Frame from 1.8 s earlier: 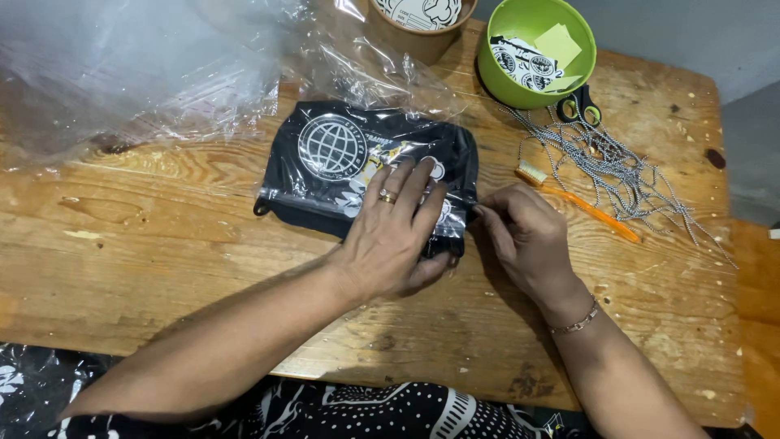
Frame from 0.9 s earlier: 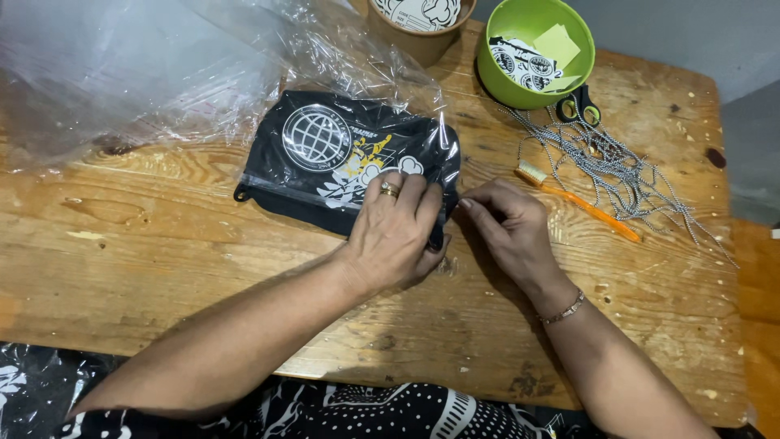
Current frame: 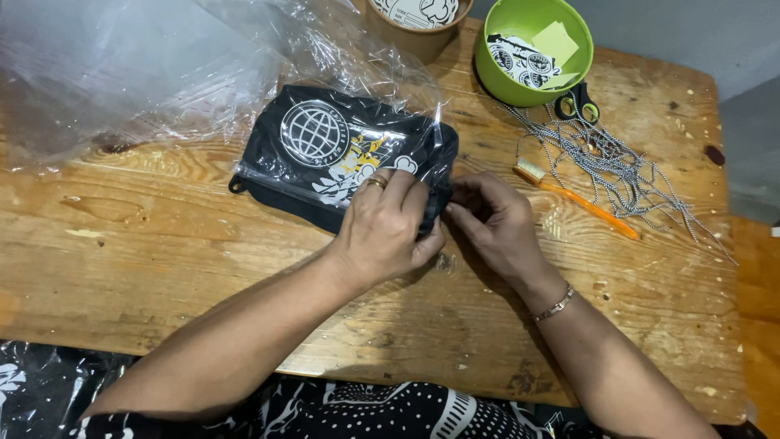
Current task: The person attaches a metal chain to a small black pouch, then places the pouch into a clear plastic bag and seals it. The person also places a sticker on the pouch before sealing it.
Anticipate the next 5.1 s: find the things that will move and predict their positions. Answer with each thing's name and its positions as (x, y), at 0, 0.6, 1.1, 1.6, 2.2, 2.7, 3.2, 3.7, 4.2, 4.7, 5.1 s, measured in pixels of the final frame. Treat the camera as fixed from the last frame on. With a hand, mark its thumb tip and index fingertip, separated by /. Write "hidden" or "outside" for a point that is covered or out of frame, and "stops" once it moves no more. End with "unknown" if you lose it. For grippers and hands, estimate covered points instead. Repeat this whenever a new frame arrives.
black printed pouch: (349, 159) (358, 164) (350, 160) (353, 158) (383, 162) (400, 162) (405, 161) (407, 161) (404, 160) (397, 144) (394, 142)
clear plastic bag: (353, 117) (363, 121) (353, 119) (355, 118) (378, 123) (393, 125) (395, 122) (396, 122) (395, 121) (392, 112) (388, 111)
left hand: (438, 220)/(421, 192) (447, 231)/(432, 200) (443, 245)/(425, 203) (409, 247)/(404, 207) (397, 233)/(343, 135) (391, 230)/(316, 111) (379, 187)/(327, 120) (368, 175)/(337, 126) (393, 222)/(351, 140) (343, 214)/(342, 149) (342, 213)/(331, 172)
right hand: (445, 204)/(450, 188) (451, 199)/(451, 201) (448, 221)/(455, 218) (426, 226)/(425, 202) (433, 228)/(434, 183) (412, 210)/(418, 173) (383, 185)/(390, 152) (373, 186)/(368, 154) (435, 234)/(429, 157) (458, 206)/(455, 179) (461, 199)/(470, 184)

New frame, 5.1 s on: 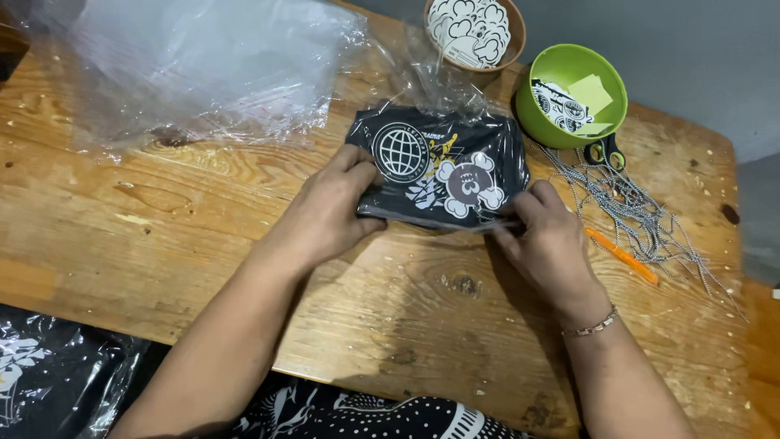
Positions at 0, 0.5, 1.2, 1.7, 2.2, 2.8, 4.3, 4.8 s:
black printed pouch: (439, 168) (458, 184) (449, 169) (446, 177) (442, 187) (422, 239) (436, 262) (435, 254)
clear plastic bag: (438, 139) (457, 152) (448, 149) (444, 158) (442, 162) (421, 209) (442, 194) (436, 186)
left hand: (382, 229)/(378, 189) (376, 231)/(370, 200) (374, 244)/(374, 241) (365, 265)/(367, 263) (387, 185)/(374, 164) (391, 164)/(371, 160) (431, 186)/(422, 168) (446, 215)/(438, 157)
right hand: (493, 228)/(504, 215) (484, 261)/(519, 230) (421, 223)/(441, 233) (420, 233)/(443, 247) (482, 203)/(506, 184) (482, 194)/(503, 162) (470, 365)/(469, 367) (449, 315)/(426, 268)

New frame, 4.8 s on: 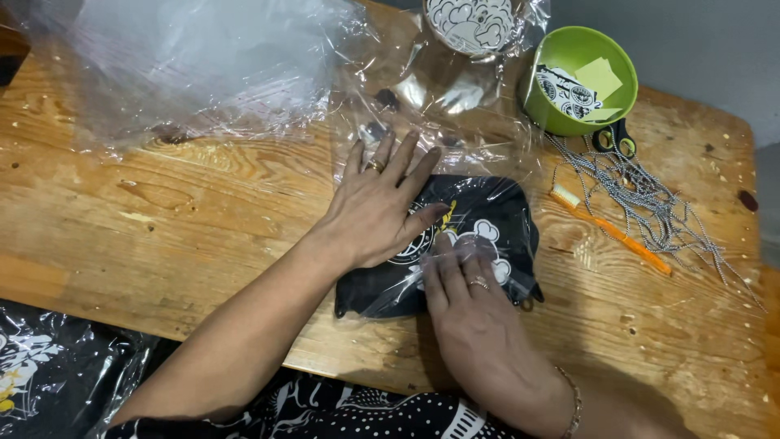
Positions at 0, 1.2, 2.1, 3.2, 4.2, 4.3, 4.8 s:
black printed pouch: (436, 246) (433, 227) (431, 200) stops
clear plastic bag: (436, 177) (435, 163) (432, 148) stops
left hand: (446, 206)/(438, 147) (471, 236)/(470, 165) (450, 265)/(451, 232) (458, 246)/(437, 251) (479, 271)/(465, 265) (475, 271)/(469, 270) (477, 280)/(480, 279)
right hand: (451, 308)/(427, 261) (437, 287)/(439, 255) (449, 269)/(458, 228) (468, 232)/(485, 200) (478, 259)/(478, 236) (488, 258)/(483, 234) (519, 246)/(530, 251)

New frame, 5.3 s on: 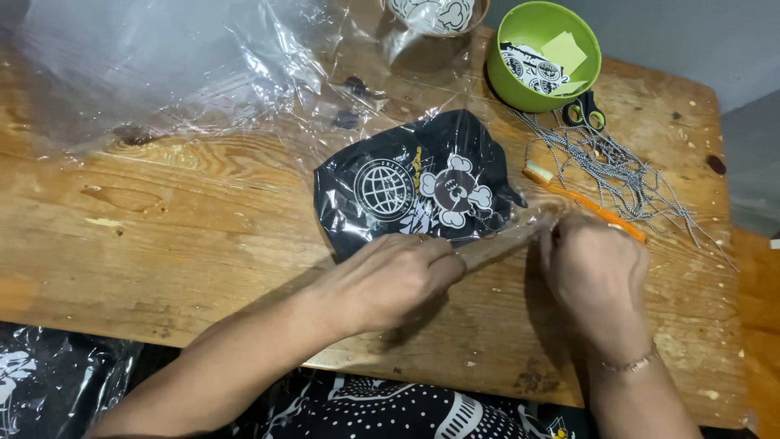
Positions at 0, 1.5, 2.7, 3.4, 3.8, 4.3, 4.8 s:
black printed pouch: (412, 185) (419, 176) (427, 173) (423, 176) (409, 180) (392, 171) (392, 167)
clear plastic bag: (400, 146) (394, 157) (400, 163) (399, 164) (388, 168) stops
left hand: (439, 264)/(447, 278) (442, 208)/(379, 122) (433, 203)/(374, 132) (435, 209)/(369, 127) (451, 238)/(380, 129) (428, 231)/(382, 134) (431, 243)/(397, 144)
right hand: (539, 222)/(561, 248) (441, 249)/(445, 211) (471, 190)/(484, 186) (475, 202)/(486, 188) (465, 209)/(486, 191) (446, 238)/(457, 229) (456, 254)/(447, 248)

